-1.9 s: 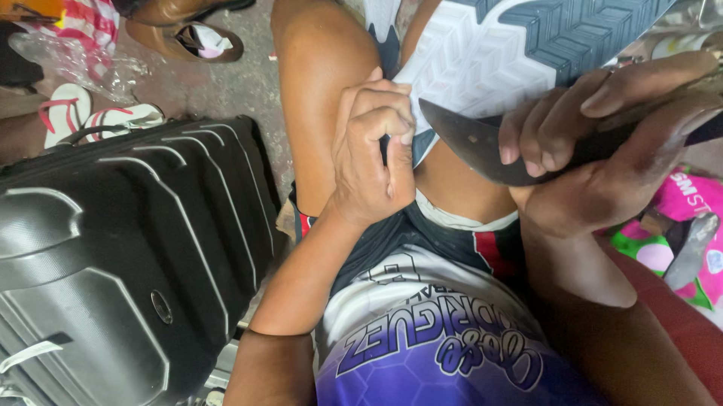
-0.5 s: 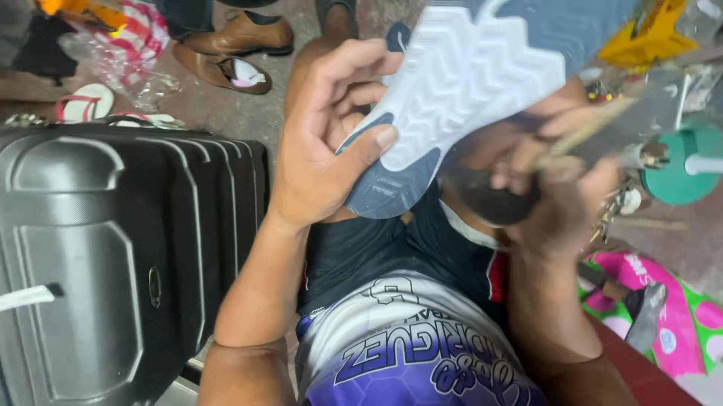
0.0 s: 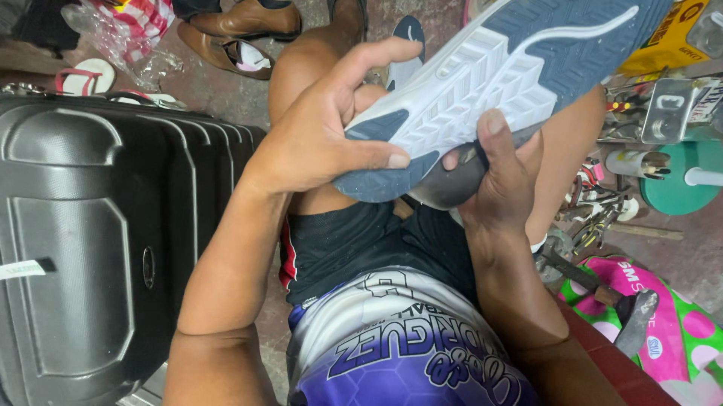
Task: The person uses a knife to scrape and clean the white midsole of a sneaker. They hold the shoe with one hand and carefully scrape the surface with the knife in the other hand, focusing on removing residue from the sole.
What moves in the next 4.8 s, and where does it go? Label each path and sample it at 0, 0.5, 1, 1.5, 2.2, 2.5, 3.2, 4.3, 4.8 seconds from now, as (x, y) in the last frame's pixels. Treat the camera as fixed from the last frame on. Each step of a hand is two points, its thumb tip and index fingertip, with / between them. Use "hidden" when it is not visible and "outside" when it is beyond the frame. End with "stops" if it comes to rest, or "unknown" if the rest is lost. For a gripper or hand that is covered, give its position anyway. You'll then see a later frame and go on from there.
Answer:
white sneaker with blue-gray tread: (491, 85) (479, 86) (482, 96) (465, 101) (480, 100) (484, 104) (502, 80) (531, 77) (526, 77)
curved-blade knife: (480, 164) (469, 174) (449, 179) (436, 185) (448, 190) (448, 190) (480, 175) (521, 245) (520, 223)
left hand: (404, 164)/(415, 48) (397, 162)/(413, 60) (402, 151)/(442, 65) (380, 155)/(437, 47) (382, 186)/(451, 106) (384, 185)/(454, 108) (396, 168)/(457, 93) (450, 156)/(489, 87) (457, 157)/(485, 93)
right hand: (489, 114)/(482, 89) (496, 106)/(476, 81) (453, 136)/(460, 100) (449, 134)/(454, 98) (460, 138)/(458, 92) (460, 142)/(460, 92) (508, 127)/(504, 99) (492, 270)/(501, 245) (499, 286)/(493, 234)

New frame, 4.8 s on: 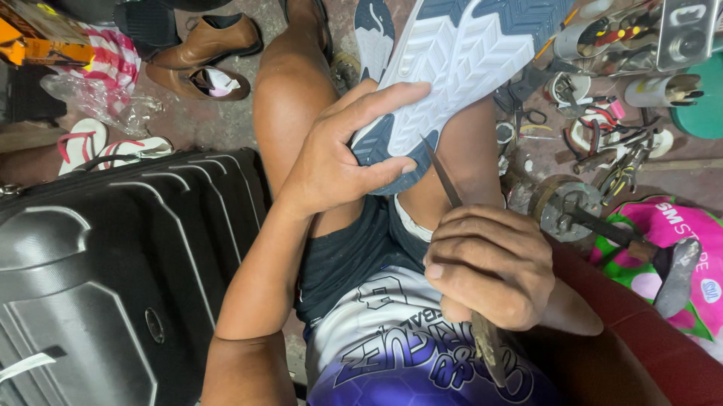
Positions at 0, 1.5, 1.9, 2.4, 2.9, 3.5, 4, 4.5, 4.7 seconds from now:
white sneaker with blue-gray tread: (458, 62) (445, 74) (440, 61) (424, 59) (424, 65) (449, 96) (446, 92) (450, 90) (436, 73)
curved-blade knife: (465, 248) (427, 254) (533, 229) (553, 249) (560, 217) (467, 170) (462, 176) (475, 169) (572, 216)
left hand: (406, 169)/(415, 94) (403, 162)/(408, 96) (393, 155)/(390, 74) (349, 155)/(365, 62) (361, 177)/(362, 77) (383, 214)/(389, 102) (394, 215)/(400, 123) (394, 202)/(398, 110) (393, 182)/(396, 93)
right hand: (445, 329)/(440, 264) (372, 306)/(394, 270) (529, 277)/(527, 250) (661, 325)/(621, 289) (532, 203)/(549, 171) (432, 152)/(432, 113) (439, 142)/(419, 105) (475, 132)/(471, 114) (611, 209)/(575, 180)

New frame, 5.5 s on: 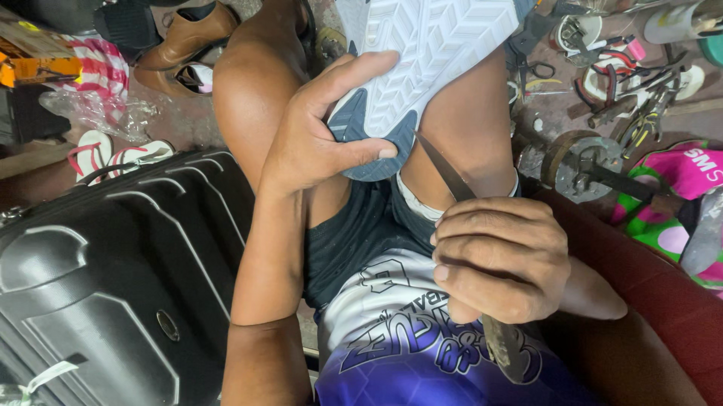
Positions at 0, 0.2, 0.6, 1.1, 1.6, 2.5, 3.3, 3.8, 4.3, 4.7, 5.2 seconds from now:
curved-blade knife: (480, 242) (478, 240) (475, 242) (454, 226) (445, 214) (436, 211) (459, 228) (466, 225) (452, 215) (452, 202) (443, 186)
left hand: (394, 157)/(387, 68) (392, 157)/(385, 67) (396, 154)/(385, 59) (394, 154)/(382, 54) (396, 153)/(383, 54) (400, 156)/(393, 59) (391, 148)/(377, 67) (392, 145)/(378, 62) (399, 149)/(385, 58) stops
right hand: (445, 319)/(448, 265) (440, 315)/(447, 262) (438, 315)/(445, 259) (419, 305)/(425, 248) (404, 297)/(407, 239) (369, 282)/(383, 235) (391, 282)/(405, 249) (403, 290)/(416, 246) (383, 285)/(402, 232) (396, 255)/(409, 227) (386, 230)/(393, 215)

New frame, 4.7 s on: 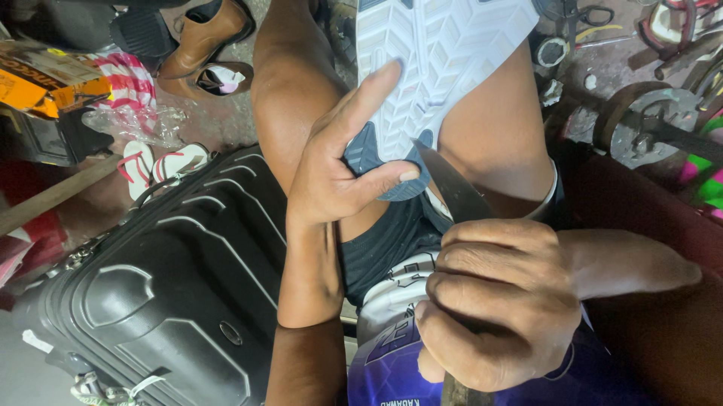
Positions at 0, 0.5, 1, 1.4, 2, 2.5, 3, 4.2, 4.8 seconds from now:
white sneaker with blue-gray tread: (429, 51) (428, 44) (417, 42) (409, 45) (410, 51) outside outside (432, 70) (417, 79)
curved-blade knife: (472, 276) (461, 265) (505, 273) (610, 207) (574, 145) (669, 164) (616, 118) (659, 152) (646, 139)
left hand: (416, 177)/(388, 83) (417, 175)/(388, 80) (408, 171)/(378, 80) (400, 168)/(369, 72) (355, 138)/(358, 75) (403, 161)/(365, 68) (469, 132)/(455, 58) (428, 136)/(423, 130) (432, 153)/(422, 118)
right hand: (415, 340)/(426, 310) (401, 321)/(407, 305) (517, 364)/(466, 284) outside/(691, 233) outside/(641, 98) (585, 198)/(669, 95) (505, 148)/(537, 52) outside outside

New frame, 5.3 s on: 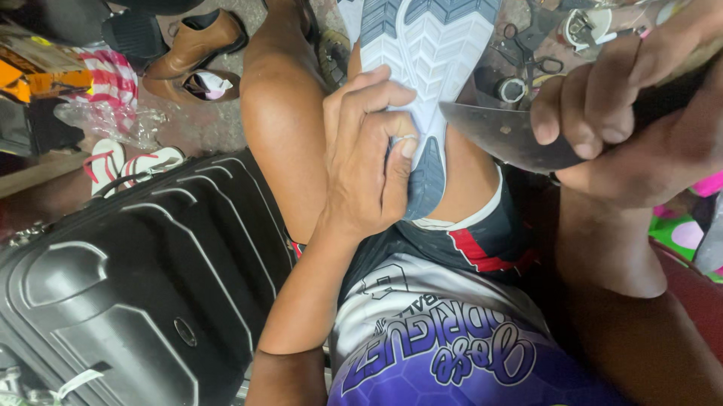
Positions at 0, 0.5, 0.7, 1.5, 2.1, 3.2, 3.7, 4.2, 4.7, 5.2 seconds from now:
white sneaker with blue-gray tread: (424, 68) (431, 70) (436, 72) (433, 75) (430, 69) (424, 71) (424, 75) (432, 74) (424, 72) (406, 83)
curved-blade knife: (587, 135) (553, 123) (557, 127) (550, 134) (553, 132) (556, 133) (552, 133) (552, 134) (545, 185) (516, 155)
left hand: (411, 138)/(407, 126) (413, 136)/(409, 131) (414, 136)/(410, 131) (410, 134)/(406, 128) (407, 129)/(404, 126) (408, 125)/(411, 120) (415, 125)/(414, 123) (415, 128)/(416, 127) (417, 130)/(418, 115) (377, 114)/(349, 80)
right hand: outside/(641, 69) outside/(570, 53) outside/(576, 83) (623, 27)/(569, 95) (621, 23)/(574, 113) (644, 42)/(584, 112) (652, 36)/(580, 106) (641, 38)/(580, 103) (615, 230)/(596, 221) (466, 161)/(507, 112)

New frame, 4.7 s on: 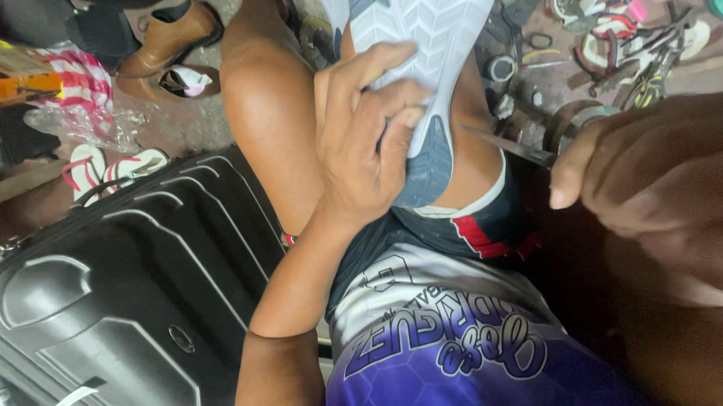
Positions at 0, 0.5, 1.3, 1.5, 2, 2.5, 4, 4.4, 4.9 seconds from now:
white sneaker with blue-gray tread: (416, 47) (397, 62) (462, 68) (461, 74) (445, 62) (427, 47) (418, 62) (436, 59) (444, 55)
curved-blade knife: (554, 161) (520, 131) (565, 78) (569, 80) (552, 50) (648, 126) (574, 134) (572, 131) (581, 141)
left hand: (412, 112)/(412, 96) (368, 98)/(335, 64) (445, 184)/(380, 82) (438, 191)/(418, 115) (432, 183)/(420, 96) (421, 144)/(435, 81) (407, 140)/(407, 129) (411, 145)/(405, 136) (418, 145)/(412, 136)
right hand: (635, 204)/(611, 196) (467, 142)/(509, 84) (516, 21)/outside (525, 29)/outside (524, 22)/outside outside/(699, 87) (721, 52)/(610, 66) (697, 13)/(569, 59) (717, 40)/(572, 87)

